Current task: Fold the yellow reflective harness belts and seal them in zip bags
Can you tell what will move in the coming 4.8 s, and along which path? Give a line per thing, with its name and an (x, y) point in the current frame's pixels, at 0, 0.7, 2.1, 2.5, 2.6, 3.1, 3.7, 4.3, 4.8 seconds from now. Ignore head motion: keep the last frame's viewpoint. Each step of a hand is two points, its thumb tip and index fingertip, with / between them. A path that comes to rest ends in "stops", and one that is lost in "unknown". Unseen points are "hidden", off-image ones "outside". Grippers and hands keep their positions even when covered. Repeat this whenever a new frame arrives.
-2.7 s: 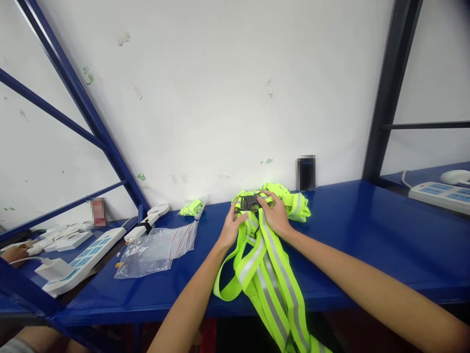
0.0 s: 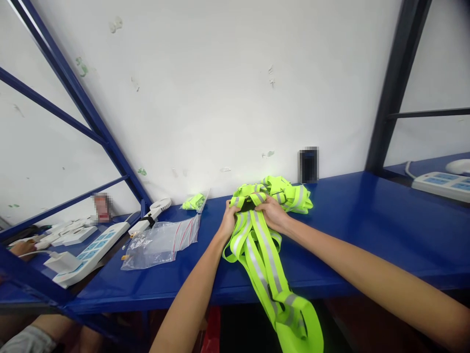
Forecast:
yellow reflective harness belt: (257, 245) (257, 241) (256, 236) (253, 226) (253, 225) (249, 226) (251, 229) (247, 218) (241, 212)
left hand: (239, 208)/(235, 203) (242, 206)/(241, 202) (234, 198)/(245, 197) (232, 203)/(233, 191) (236, 205)/(235, 192) (236, 208)/(239, 198) (230, 196)/(244, 195) (236, 199)/(248, 200) (229, 195)/(235, 196)
right hand: (254, 207)/(251, 196) (252, 208)/(251, 192) (257, 206)/(247, 191) (259, 190)/(247, 194) (259, 188)/(245, 194) (249, 209)/(244, 203) (246, 209)/(247, 197) (251, 210)/(251, 199) (251, 204)/(249, 197)

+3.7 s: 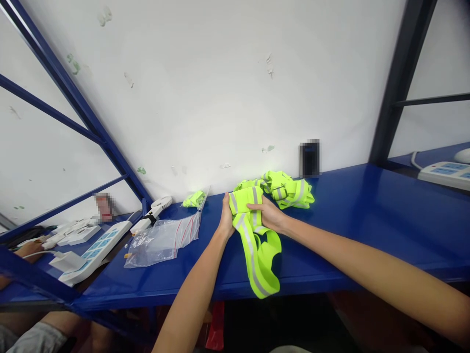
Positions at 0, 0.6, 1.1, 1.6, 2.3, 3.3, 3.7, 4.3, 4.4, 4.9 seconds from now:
yellow reflective harness belt: (251, 226) (248, 214) (241, 208) (236, 205) (234, 202) (244, 205) (245, 206) (244, 204) (244, 205) (251, 195)
left hand: (230, 193)/(244, 191) (235, 196)/(248, 196) (229, 192)/(235, 192) (230, 195)/(219, 190) (228, 197)/(211, 185) (240, 208)/(234, 190) (240, 206)/(236, 192) (248, 208)/(253, 206) (248, 209)/(253, 205) (246, 211)/(236, 187)
right hand: (246, 205)/(247, 193) (251, 206)/(251, 195) (251, 200)/(249, 193) (251, 212)/(252, 210) (250, 210)/(247, 200) (248, 208)/(249, 192) (253, 206)/(245, 192) (258, 206)/(245, 188) (259, 207)/(243, 192) (262, 202)/(257, 180)

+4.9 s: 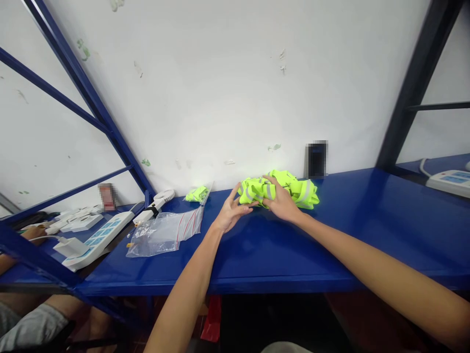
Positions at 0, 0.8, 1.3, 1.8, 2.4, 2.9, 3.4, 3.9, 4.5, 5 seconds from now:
yellow reflective harness belt: (255, 192) (247, 213) (245, 215) (243, 218) (239, 220) (238, 213) (252, 193) (245, 210) (242, 218) (246, 216)
clear zip bag: (155, 235) (155, 235) (155, 235) (155, 235) (157, 235) (156, 216) (222, 207) (218, 207) (216, 201) (218, 199)
left hand: (249, 208)/(240, 184) (242, 196)/(246, 203) (238, 196)/(243, 203) (241, 202)/(240, 201) (185, 223)/(184, 213) (181, 211)/(186, 199) (236, 221)/(245, 209) (231, 203)/(237, 205) (233, 204)/(241, 205) (235, 207)/(242, 206)
right hand: (265, 200)/(261, 177) (248, 220)/(247, 204) (248, 225)/(244, 213) (248, 227)/(241, 215) (248, 230)/(232, 217) (247, 223)/(233, 206) (256, 203)/(251, 186) (254, 221)/(237, 211) (253, 226)/(234, 218) (257, 224)/(240, 219)

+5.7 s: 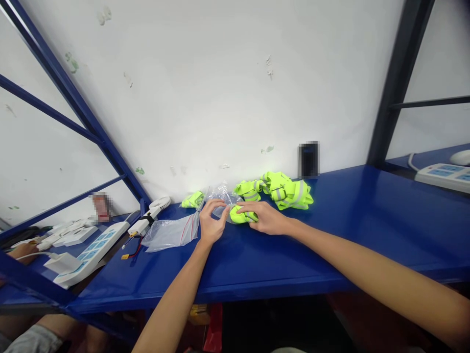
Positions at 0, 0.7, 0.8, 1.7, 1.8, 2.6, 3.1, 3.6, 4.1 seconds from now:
clear zip bag: (219, 199) (225, 192) (225, 192) (219, 194) (218, 194) (219, 202) (221, 205) (222, 204) (226, 203)
left hand: (229, 208)/(228, 207) (233, 215)/(230, 220) (232, 215)/(229, 220) (231, 215)/(233, 219) (230, 215)/(229, 222) (229, 213)/(227, 221) (232, 215)/(231, 221) (230, 209)/(230, 215) (235, 211)/(234, 215)
right hand: (254, 223)/(236, 214) (253, 219)/(238, 208) (253, 219)/(238, 208) (251, 220)/(236, 209) (251, 219)/(236, 208) (251, 221)/(234, 211) (251, 221)/(236, 214) (248, 218)/(235, 209) (247, 216)/(237, 209)

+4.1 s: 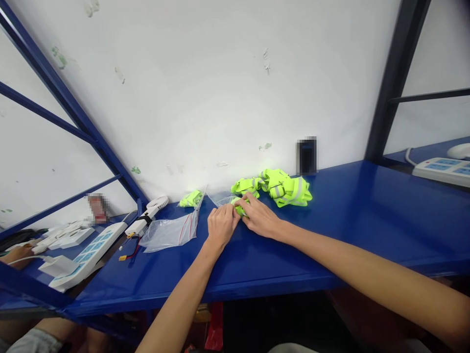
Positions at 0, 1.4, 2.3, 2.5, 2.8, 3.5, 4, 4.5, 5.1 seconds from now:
yellow reflective harness belt: (239, 207) (243, 213) (241, 217) (239, 217) (235, 214) (228, 215) (232, 223) (222, 217) (223, 228)
clear zip bag: (223, 202) (224, 211) (230, 217) (232, 217) (230, 214) (229, 216) (236, 222) (223, 217) (227, 227)
left hand: (233, 209)/(233, 214) (248, 222)/(240, 203) (248, 232)/(238, 207) (250, 228)/(241, 208) (245, 221)/(237, 206) (259, 228)/(253, 212) (240, 190)/(245, 195) (231, 193)/(230, 200) (232, 194)/(231, 200)
right hand: (245, 214)/(235, 208) (243, 213)/(240, 200) (243, 215)/(243, 211) (238, 213)/(247, 210) (237, 213)/(248, 211) (248, 214)/(247, 213) (249, 199)/(248, 199) (245, 208)/(247, 217) (244, 207)/(250, 214)

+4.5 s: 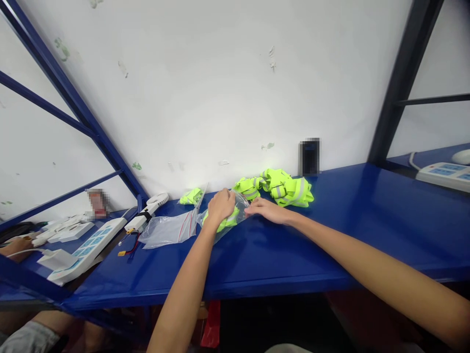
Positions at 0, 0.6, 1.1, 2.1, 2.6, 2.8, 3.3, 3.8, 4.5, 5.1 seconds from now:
yellow reflective harness belt: (222, 216) (224, 226) (229, 229) stops
clear zip bag: (224, 216) (227, 225) (231, 227) stops
left hand: (232, 192)/(231, 199) (233, 192)/(232, 198) (238, 195)/(238, 201) (243, 197)/(244, 202) (243, 199)/(244, 204) (241, 199)/(241, 204) (240, 199)/(241, 204) (241, 197)/(238, 206) (237, 195)/(237, 204) (237, 195)/(236, 205)
right hand: (246, 207)/(248, 216) (245, 206)/(251, 214) (245, 213)/(243, 207) (244, 205)/(244, 210) (243, 205)/(244, 210) (246, 209)/(247, 215) (243, 209)/(247, 214) (243, 206)/(246, 212) (247, 214)/(252, 220) (246, 214)/(251, 219)

